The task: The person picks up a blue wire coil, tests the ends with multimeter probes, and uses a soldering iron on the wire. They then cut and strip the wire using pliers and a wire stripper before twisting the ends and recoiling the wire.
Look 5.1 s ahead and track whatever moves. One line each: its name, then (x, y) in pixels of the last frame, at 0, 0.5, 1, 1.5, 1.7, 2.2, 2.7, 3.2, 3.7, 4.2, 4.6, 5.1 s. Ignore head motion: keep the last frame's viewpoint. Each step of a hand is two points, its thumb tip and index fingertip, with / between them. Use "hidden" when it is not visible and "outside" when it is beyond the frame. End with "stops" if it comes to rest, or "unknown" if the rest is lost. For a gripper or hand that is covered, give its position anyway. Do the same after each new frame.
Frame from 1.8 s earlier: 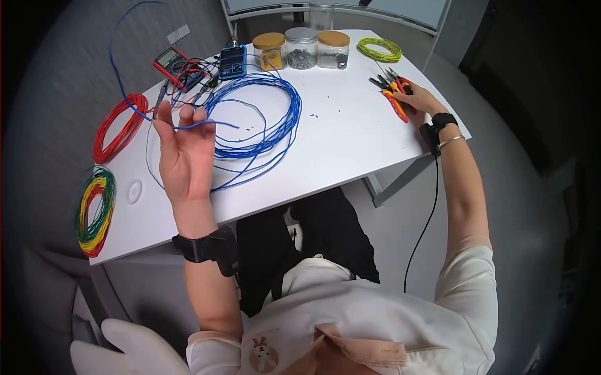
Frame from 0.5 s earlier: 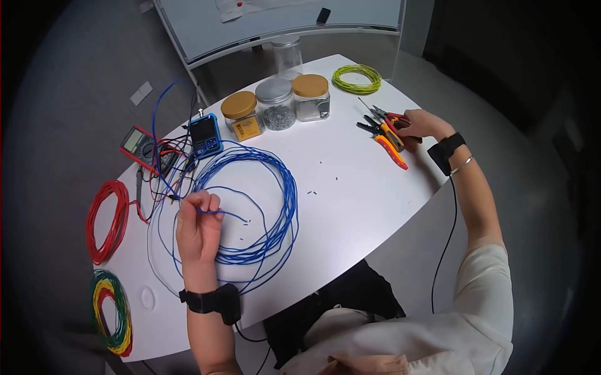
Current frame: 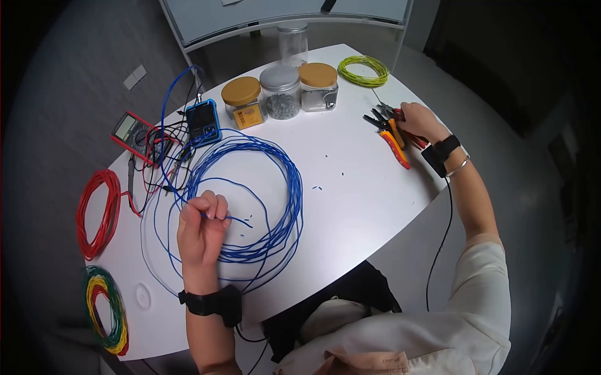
blue wire coil: (244, 200) (238, 201) (223, 209) (218, 216) (217, 216) (230, 206) (245, 196) (235, 199) (245, 197) (238, 200) (233, 200) (229, 205)
red-handled diagonal cutters: (398, 116) (404, 83) (403, 49) (286, 175) (283, 187) (316, 131) (327, 138) (335, 142) stops
orange and black needle-nose pliers: (397, 132) (397, 132) (397, 132) (397, 132) (397, 132) (397, 132) (397, 132) (397, 132) (399, 123) (400, 114) (318, 175) (303, 186)
left hand: (185, 206)/(206, 207) (183, 209)/(206, 206) (181, 205)/(207, 198) (153, 199)/(171, 181) (155, 197)/(173, 181) (160, 198)/(178, 189) (193, 190)/(220, 186) (186, 191)/(206, 209) (209, 189)/(226, 184) (231, 193)/(242, 185) (230, 198)/(238, 191) (236, 199)/(245, 192)
right hand: (403, 122)/(404, 113) (407, 86)/(407, 86) (433, 54)/(409, 49) (287, 181)/(297, 180) (275, 194)/(278, 187) (313, 144)/(309, 135) (324, 144)/(327, 134) (385, 110)/(388, 99) (401, 123)/(408, 125) (398, 110)/(402, 113) (323, 191)/(317, 190) (306, 205)/(301, 203)

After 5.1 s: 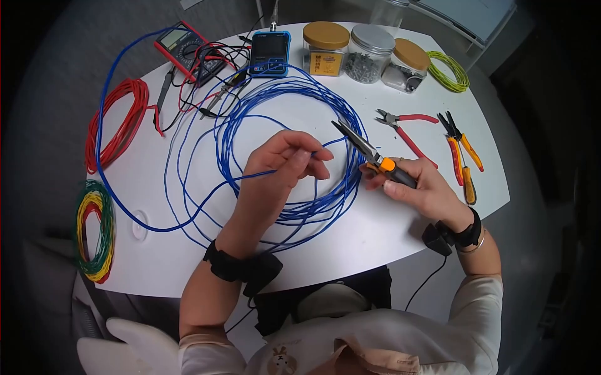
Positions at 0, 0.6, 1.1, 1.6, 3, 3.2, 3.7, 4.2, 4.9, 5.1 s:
blue wire coil: (291, 153) (290, 152) (290, 153) (308, 149) (320, 144) (321, 145) (310, 146) (293, 148) (278, 149) (278, 151)
red-handled diagonal cutters: (406, 126) (406, 126) (406, 126) (406, 126) (406, 126) (406, 126) (402, 127) (413, 125) (345, 139) (344, 142)
orange and black needle-nose pliers: (386, 164) (379, 164) (364, 162) (401, 147) (414, 168) stops
left hand: (303, 149)/(317, 145) (306, 144)/(325, 163) (315, 155)/(329, 165) (295, 143)/(314, 156) (301, 146)/(316, 163) (301, 145)/(317, 162) (311, 150)/(324, 163) (302, 146)/(323, 161) (276, 138)/(297, 157) (278, 138)/(300, 158)
right hand: (383, 188)/(371, 181) (372, 185)/(380, 176) (361, 184)/(358, 172) (400, 167)/(412, 162) (481, 148)/(481, 150) (477, 158)/(480, 159) (412, 146)/(417, 112) (413, 145)/(409, 130) (349, 163)/(325, 151) (347, 167)/(324, 153)

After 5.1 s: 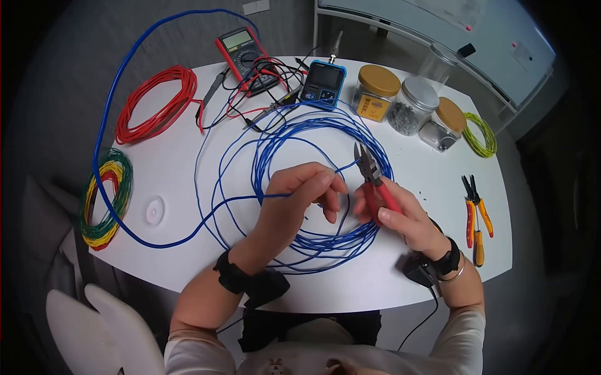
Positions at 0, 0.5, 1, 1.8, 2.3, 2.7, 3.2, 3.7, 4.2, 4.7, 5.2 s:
red-handled diagonal cutters: (377, 187) (373, 190) (374, 192) (371, 199) stops
left hand: (326, 172)/(338, 194) (323, 173)/(336, 194) (323, 175)/(337, 193) (327, 174)/(335, 185) (331, 180)/(332, 184) (329, 185)/(329, 183) (329, 185)/(327, 181) (324, 189)/(324, 182) (335, 178)/(338, 195) (331, 183)/(331, 182) (330, 188)/(329, 180)
right hand: (378, 212)/(359, 194) (372, 219)/(360, 203) (372, 218)/(360, 202) (366, 221)/(371, 194) (363, 226)/(365, 202) (362, 225)/(364, 204) (363, 225)/(363, 206) (364, 224)/(363, 208) (362, 225)/(363, 203) (363, 227)/(363, 205) (362, 228)/(361, 209)

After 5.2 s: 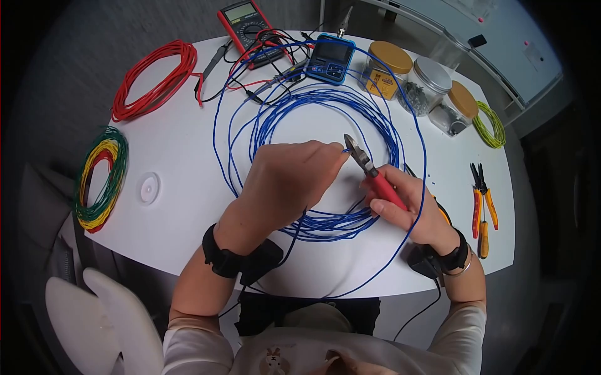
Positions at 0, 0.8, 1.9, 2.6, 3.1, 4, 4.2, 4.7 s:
left hand: (337, 162)/(337, 153) (335, 162)/(337, 152) (339, 154)/(341, 161) (341, 151)/(344, 153) (337, 147)/(345, 163) (338, 145)/(344, 170) (337, 144)/(343, 170) (340, 148)/(345, 169)

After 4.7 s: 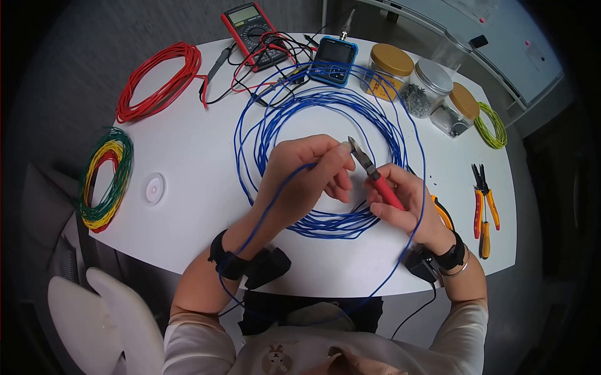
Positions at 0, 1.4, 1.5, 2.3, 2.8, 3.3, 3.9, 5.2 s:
blue wire coil: (330, 162) (347, 159) (354, 162) (349, 173) (343, 178) (340, 180) (350, 225) (307, 333)
red-handled diagonal cutters: (379, 182) (453, 167) (463, 172) (461, 178) (463, 188) stops
left hand: (343, 150)/(349, 170) (333, 134)/(344, 146) (337, 135)/(347, 146) (341, 137)/(351, 147) (336, 132)/(348, 144) (312, 119)/(336, 130) (306, 200)/(306, 166) unknown
right hand: (371, 210)/(368, 185) (462, 190)/(463, 161) (468, 193)/(470, 168) (459, 192)/(466, 171) (376, 258)/(381, 244) (415, 177)/(422, 188) (548, 168)/(526, 159) unknown

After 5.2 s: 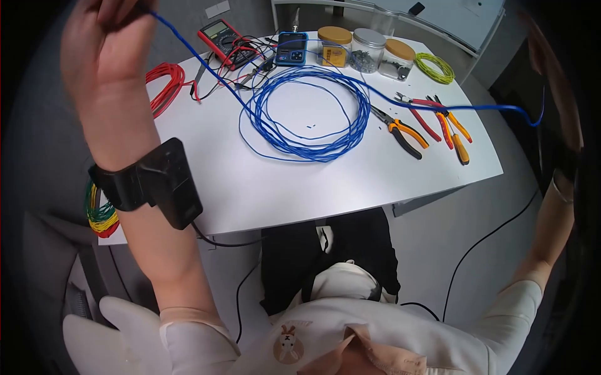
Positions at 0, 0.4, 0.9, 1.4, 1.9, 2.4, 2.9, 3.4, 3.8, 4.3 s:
blue wire coil: (309, 113) (327, 119) (339, 122) (348, 115) (350, 116) (346, 118) (334, 66) (286, 71) (257, 99) (259, 101)

